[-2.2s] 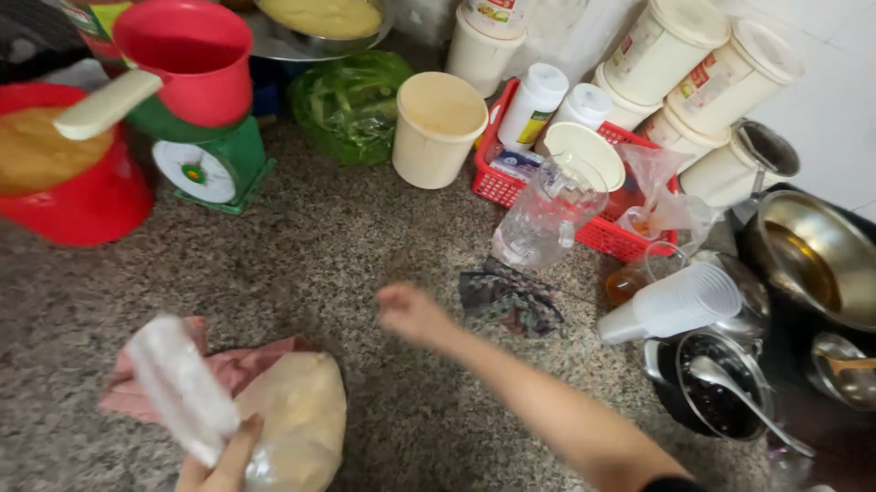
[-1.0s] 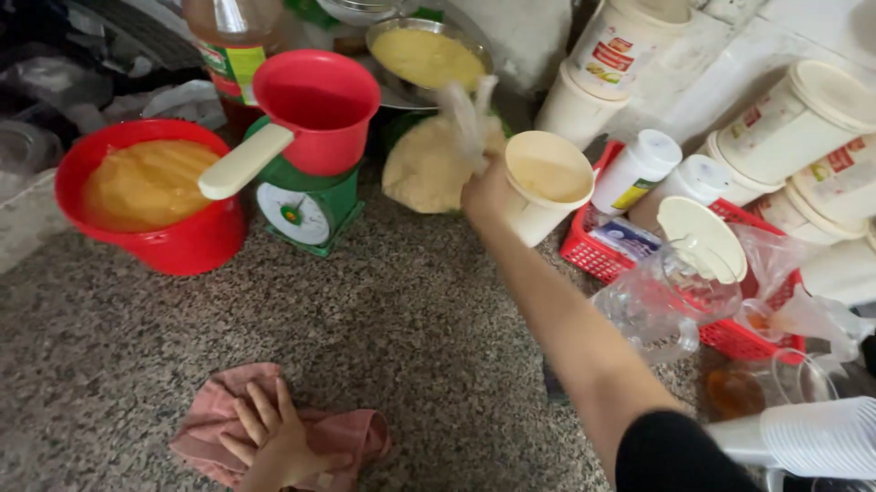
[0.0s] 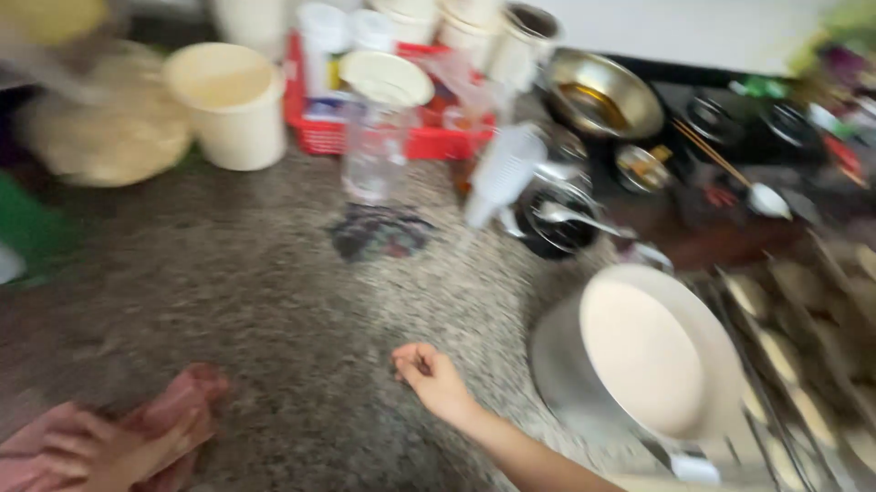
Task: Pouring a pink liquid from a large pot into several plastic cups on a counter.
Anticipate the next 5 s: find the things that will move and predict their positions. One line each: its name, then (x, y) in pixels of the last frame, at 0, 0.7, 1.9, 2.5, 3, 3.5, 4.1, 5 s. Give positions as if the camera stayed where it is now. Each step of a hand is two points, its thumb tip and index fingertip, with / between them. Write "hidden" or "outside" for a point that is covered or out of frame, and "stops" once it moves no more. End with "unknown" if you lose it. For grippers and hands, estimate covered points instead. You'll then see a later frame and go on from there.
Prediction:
pink cloth: (116, 437) (494, 414) (506, 384) (495, 385) (479, 338) (489, 264) stops
green kitchen scale: (25, 232) (25, 232) (25, 232) (77, 242) (270, 319) (443, 360) (500, 362) (498, 365)
red scoop with white handle: outside outside outside (42, 177) (252, 245) (532, 311) (593, 322) (574, 310)
left hand: (286, 400)/(215, 381) (466, 405)/(485, 383) (54, 269)/(71, 257) (30, 241)/(57, 238) (256, 327)/(258, 306) (465, 362)/(463, 341) (547, 386)/(553, 379) (377, 433)/(377, 415)
right hand: (400, 363)/(395, 360) (477, 422)/(475, 390) (488, 382)/(489, 355) (523, 426)/(531, 397) (493, 336)/(494, 313) (578, 359)/(572, 335) (648, 431)/(632, 417) (576, 162)/(568, 164)

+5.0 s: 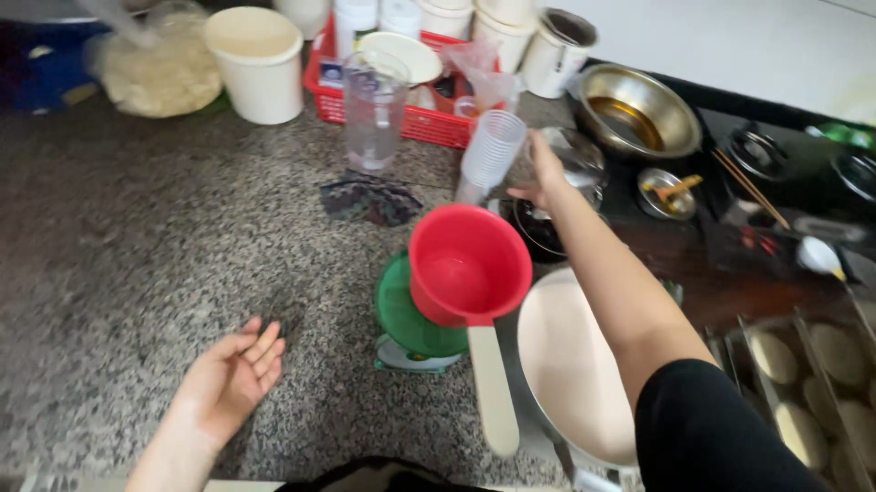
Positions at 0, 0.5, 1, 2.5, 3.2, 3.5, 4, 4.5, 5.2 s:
stack of clear plastic cups: (489, 157) (476, 151) (420, 128) (307, 212) (311, 231) stops
clear plastic cup: hidden hidden hidden (227, 275) (265, 327) (280, 329) stops
large metal pot: (582, 369) (582, 369) (582, 369) (582, 369) (582, 369) (582, 369) (575, 341) (583, 345) (576, 350)
left hand: (251, 339)/(259, 324) (196, 443)/(199, 428) (235, 410)/(239, 397) (220, 266)/(229, 239) (261, 305)/(260, 304) (246, 351)/(210, 331) outside/(411, 486) outside outside
right hand: (523, 133)/(528, 142) (499, 128)/(481, 129) (476, 95)/(453, 97) (314, 195)/(336, 200) (608, 360)/(609, 338) (623, 435)/(655, 417) (585, 438)/(646, 427) (605, 437)/(659, 422) (642, 448)/(676, 405)

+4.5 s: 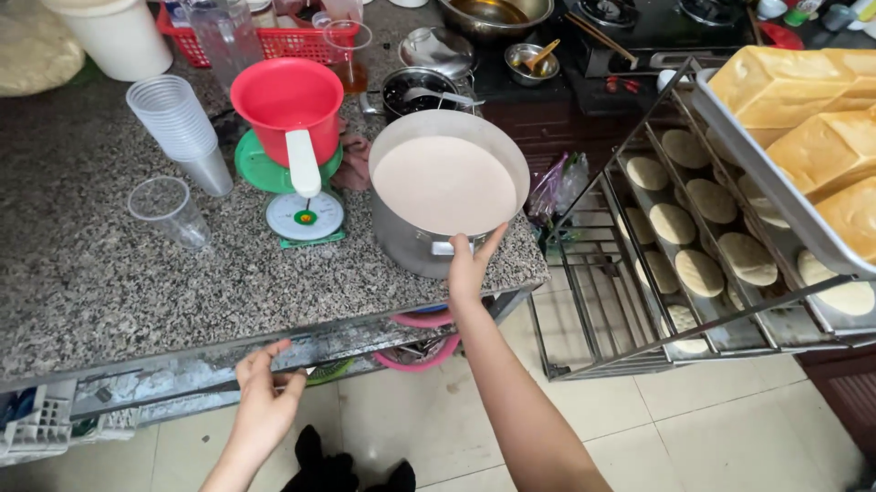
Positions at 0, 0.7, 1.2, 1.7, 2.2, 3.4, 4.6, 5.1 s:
red scoop with white handle: (289, 107) (289, 107) (289, 107) (289, 107) (291, 106) (466, 136) (447, 185) (444, 187)
clear plastic cup: (168, 212) (168, 212) (168, 212) (168, 212) (168, 212) (168, 212) (265, 122) (271, 116)
large metal pot: (446, 189) (440, 194) (442, 192) (422, 194) stops
left hand: (298, 376)/(285, 345) (327, 380)/(316, 346) (335, 377)/(328, 347) (315, 365)/(312, 337) (270, 335)/(270, 311) (222, 260)/(225, 255) (255, 114)/(259, 105) (232, 135)/(230, 137)
right hand: (456, 238)/(505, 223) (486, 239)/(519, 210) (482, 247)/(482, 250) (404, 244)/(389, 240) (316, 159)/(315, 170) (470, 228)/(473, 218) (464, 237)/(464, 223) (485, 235)/(479, 232)

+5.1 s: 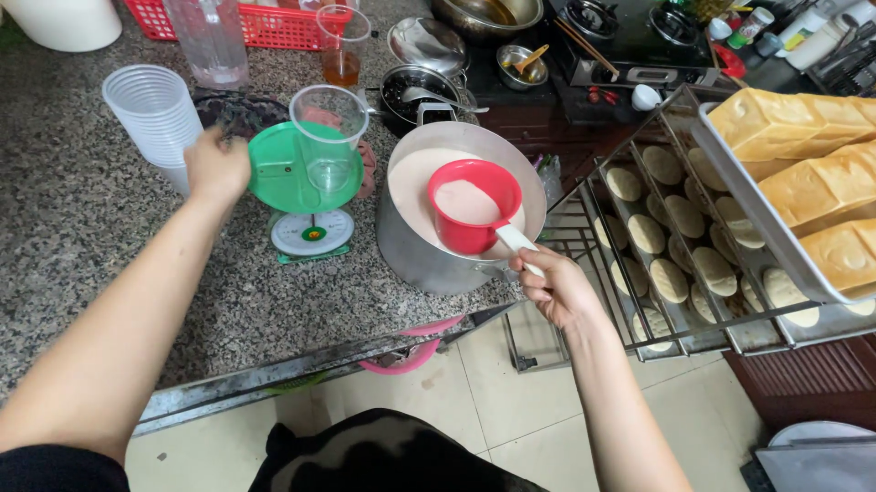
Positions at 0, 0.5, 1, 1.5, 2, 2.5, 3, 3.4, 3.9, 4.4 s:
green kitchen scale: (309, 194) (315, 201) (324, 204) (313, 218) (313, 218) (313, 218) (325, 209) stops
red scoop with white handle: (474, 202) (479, 196) (479, 194) (483, 120) (423, 79) (424, 65) (436, 63) (434, 68) (431, 75) (424, 85)
clear plastic cup: (328, 134) (328, 134) (328, 134) (343, 146) (351, 141) (353, 141) (358, 153) stops
left hand: (239, 138)/(233, 139) (261, 188)/(277, 168) (273, 189)/(275, 163) (364, 175)/(330, 124) (372, 174)/(330, 122) (373, 173)/(325, 118) (323, 198)/(282, 143) (291, 207)/(249, 162) (292, 212)/(256, 172) (297, 214)/(261, 173)
right hand: (524, 254)/(516, 250) (529, 254)/(517, 244) (530, 250)/(519, 242) (538, 206)/(523, 185) (480, 172)/(471, 145) (472, 167)/(467, 132) (486, 163)/(486, 123) (486, 153)/(488, 111) (479, 152)/(482, 110) (473, 157)/(479, 111)

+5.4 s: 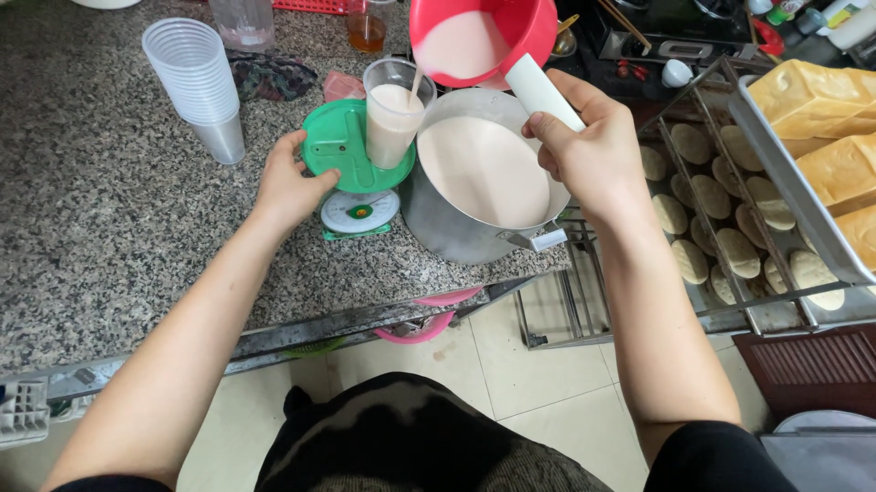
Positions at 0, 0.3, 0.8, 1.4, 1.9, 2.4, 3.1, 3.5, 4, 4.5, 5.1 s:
red scoop with white handle: (482, 36) (490, 33) (524, 115) (499, 133) (498, 102) (492, 99) (503, 92) (485, 86) (499, 102) (527, 122) (541, 98)
clear plastic cup: (397, 112) (397, 112) (388, 111) (334, 84) (67, 112) (35, 75) (20, 45) stops
clear plastic cup: hidden hidden hidden hidden hidden hidden hidden hidden (201, 34) outside (407, 106)
left hand: (337, 175)/(301, 132) (342, 171)/(306, 128) (412, 143)/(347, 67) (358, 99)/(239, 6) (102, 112)/outside (70, 74)/outside (57, 46)/outside (187, 42)/(137, 3) (226, 58)/outside (326, 53)/outside (433, 132)/(364, 42)
right hand: (533, 117)/(537, 72) (555, 112)/(545, 79) (566, 180)/(554, 172) (528, 187)/(523, 183) (511, 160)/(508, 160) (504, 155)/(497, 156) (502, 140)/(505, 143) (489, 136)/(487, 140) (505, 162)/(502, 156) (533, 181)/(532, 174) (557, 186)/(557, 168)

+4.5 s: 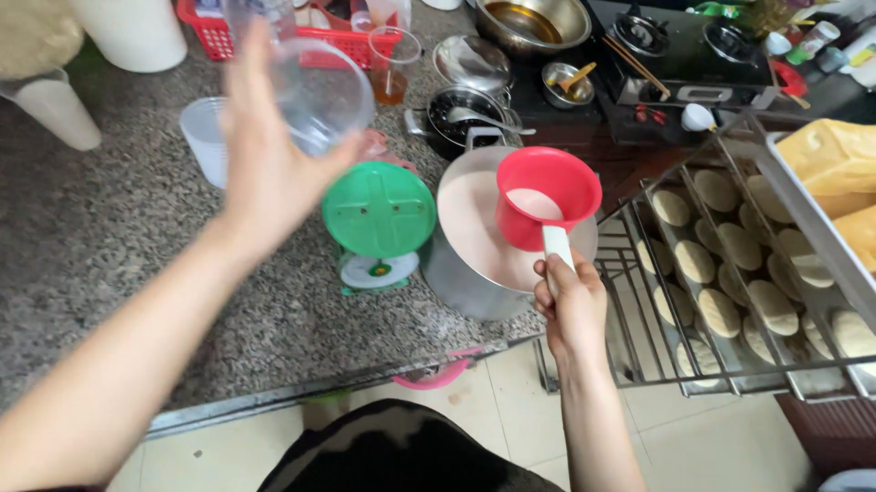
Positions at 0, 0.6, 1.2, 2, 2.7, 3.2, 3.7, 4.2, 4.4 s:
red scoop with white handle: (546, 197) (561, 179) (494, 116) (485, 120) (480, 106) (482, 115) (540, 132) (548, 209) (520, 230)
clear plastic cup: (318, 96) (425, 184) (416, 178) (419, 176) (419, 175) (414, 177) (416, 175) (421, 187) (421, 187)
left hand: (346, 145)/(251, 31) (450, 209)/(384, 129) (447, 208)/(371, 144) (444, 208)/(373, 141) (430, 222)/(370, 155) (431, 222)/(372, 155) (427, 225)/(371, 156) (380, 251)/(310, 191) (350, 257)/(274, 209)
right hand: (553, 257)/(551, 247) (579, 268)/(578, 247) (528, 252)/(547, 201) (517, 251)/(535, 198) (514, 250)/(527, 199) (513, 248)/(529, 198) (565, 236)/(566, 203) (562, 292)/(555, 253) (543, 292)/(538, 261)

